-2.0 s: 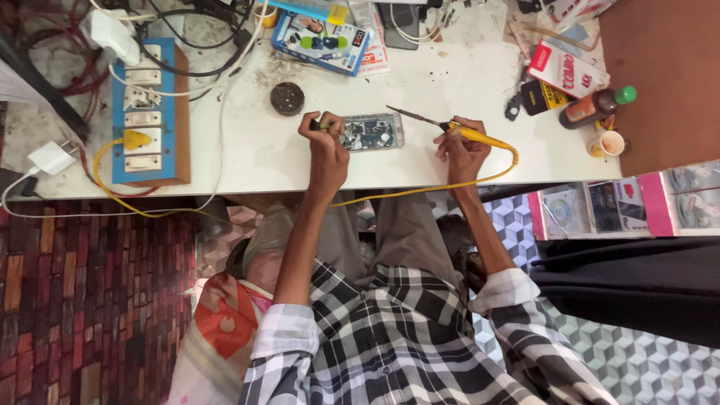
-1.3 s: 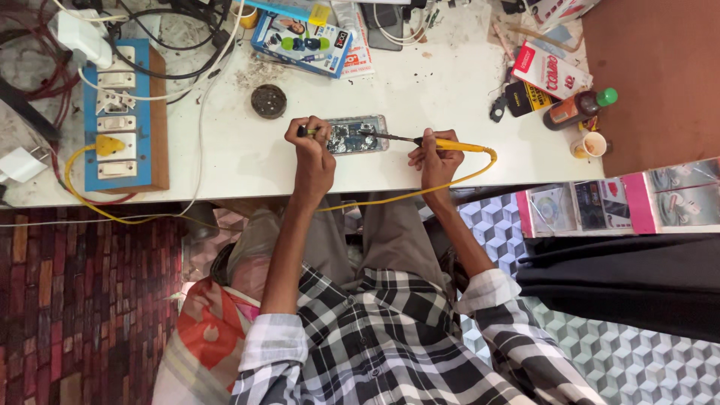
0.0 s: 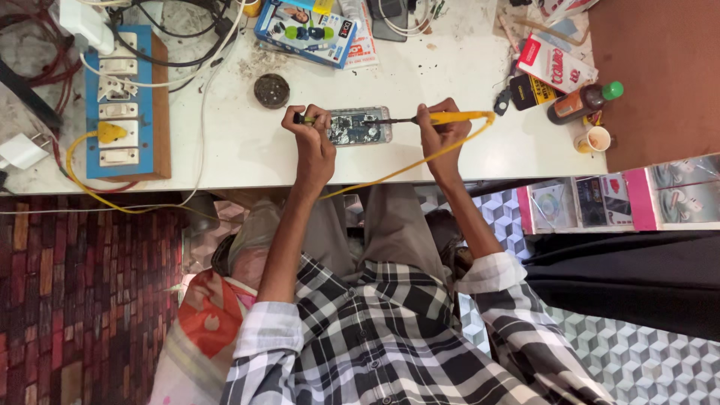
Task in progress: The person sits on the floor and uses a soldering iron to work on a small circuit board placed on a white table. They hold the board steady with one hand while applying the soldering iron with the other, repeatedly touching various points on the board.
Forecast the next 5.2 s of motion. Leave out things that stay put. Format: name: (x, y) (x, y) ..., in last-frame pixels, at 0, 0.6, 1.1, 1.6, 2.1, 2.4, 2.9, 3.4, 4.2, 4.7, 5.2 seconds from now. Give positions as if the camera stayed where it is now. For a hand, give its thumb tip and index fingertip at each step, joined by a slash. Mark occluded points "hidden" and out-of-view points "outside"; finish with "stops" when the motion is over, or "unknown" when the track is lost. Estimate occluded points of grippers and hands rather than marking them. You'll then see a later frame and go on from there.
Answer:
yellow soldering iron: (429, 118) (423, 113) (421, 126) (423, 128) (442, 136) (440, 139) (443, 139) (441, 138) (441, 134) (441, 127) (452, 133)
right hand: (422, 106)/(427, 119) (412, 100)/(419, 115) (407, 115)/(414, 128) (410, 118)/(418, 130) (447, 123)/(444, 134) (444, 128)/(442, 138) (444, 126)/(442, 138) (441, 124)/(441, 135) (447, 121)/(447, 135) (438, 124)/(443, 122) (461, 129)/(450, 134)

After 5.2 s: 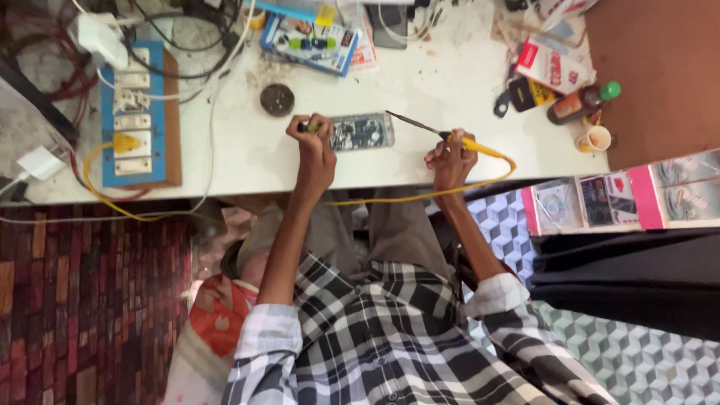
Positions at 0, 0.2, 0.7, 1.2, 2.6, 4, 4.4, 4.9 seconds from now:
yellow soldering iron: (451, 137) (448, 146) (441, 148) stops
right hand: (460, 134)/(449, 139) (452, 135)/(450, 143) (445, 138)/(447, 145) (444, 137)/(445, 147) (447, 137)/(447, 148) (434, 138)/(437, 146) stops

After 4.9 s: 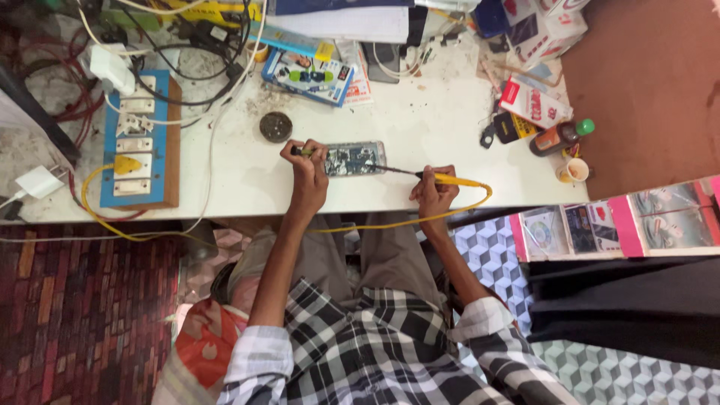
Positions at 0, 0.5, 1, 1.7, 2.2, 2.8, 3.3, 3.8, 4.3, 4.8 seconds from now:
right hand: (429, 166)/(431, 175) (434, 168)/(434, 176) (430, 167)/(430, 175) (428, 165)/(431, 173) (442, 157)/(442, 173) (437, 154)/(436, 167) stops

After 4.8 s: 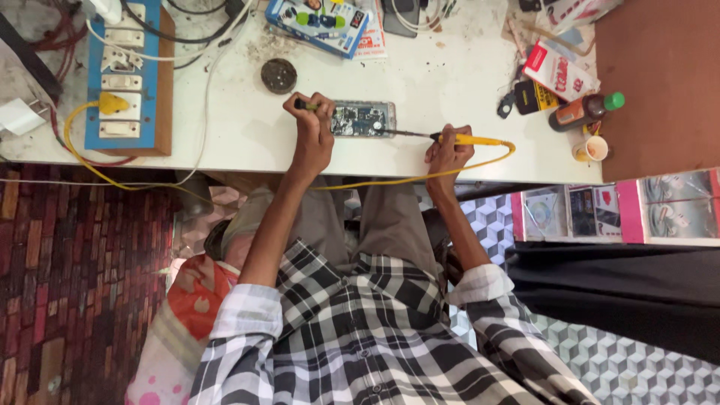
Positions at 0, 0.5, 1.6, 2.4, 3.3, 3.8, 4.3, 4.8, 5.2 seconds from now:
yellow soldering iron: (447, 138) (443, 136) (445, 129) (443, 129) (443, 132) (452, 126) (452, 124) (461, 130) (461, 130)
right hand: (450, 124)/(449, 139) (447, 123)/(445, 138) (448, 118)/(448, 131) (447, 116)/(445, 130) (447, 118)/(446, 132) (459, 121)/(450, 122) (448, 122)/(452, 115) (468, 123)/(461, 126) (466, 125)/(457, 127)

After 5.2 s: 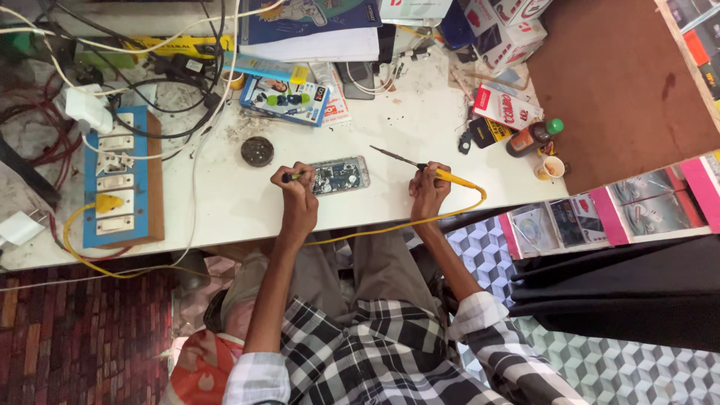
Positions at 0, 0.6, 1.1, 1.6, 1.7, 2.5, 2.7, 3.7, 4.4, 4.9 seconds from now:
yellow soldering iron: (431, 170) (431, 174) (432, 167) (433, 171) (431, 171) (428, 168) (426, 170) (415, 184) stops
left hand: (306, 180)/(297, 173) (305, 171)/(297, 174) (302, 167)/(291, 171) (299, 170)/(289, 172) (297, 168)/(288, 172) (301, 173)/(291, 173) (302, 174)/(291, 171) (302, 170)/(291, 167) (303, 172)/(294, 167) (306, 175)/(296, 167)
right hand: (434, 165)/(428, 167) (435, 165)/(431, 171) (432, 163)/(432, 163) (434, 166)/(433, 168) (433, 165)/(430, 169) (433, 167)/(427, 171) (433, 167)/(424, 169) (421, 178)/(422, 181) (415, 173)/(416, 180) (417, 170)/(420, 183)

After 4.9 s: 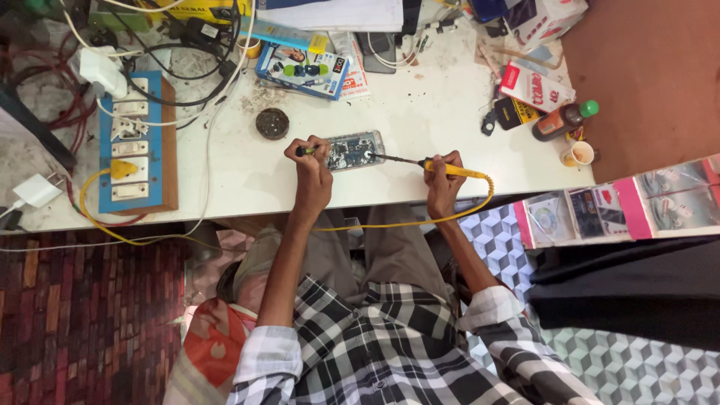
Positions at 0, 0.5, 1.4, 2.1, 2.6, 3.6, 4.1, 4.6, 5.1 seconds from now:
small green and black screwdriver: (308, 151) (303, 158) (293, 144) (294, 142) (299, 139) (289, 141) (293, 149) (288, 153) (285, 156)
left hand: (322, 156)/(312, 148) (315, 153)/(306, 154) (308, 140)/(296, 131) (311, 140)/(300, 131) (314, 139)/(304, 132) (307, 138)/(293, 129) (306, 146)/(292, 136) (301, 148)/(289, 142) (295, 150)/(286, 144)
right hand: (437, 156)/(440, 169) (432, 157)/(435, 171) (433, 170)/(435, 182) (433, 167)/(436, 180) (434, 166)/(438, 158) (439, 156)/(435, 169) (426, 158)/(424, 169) (426, 158)/(427, 168) (426, 154)/(428, 164)

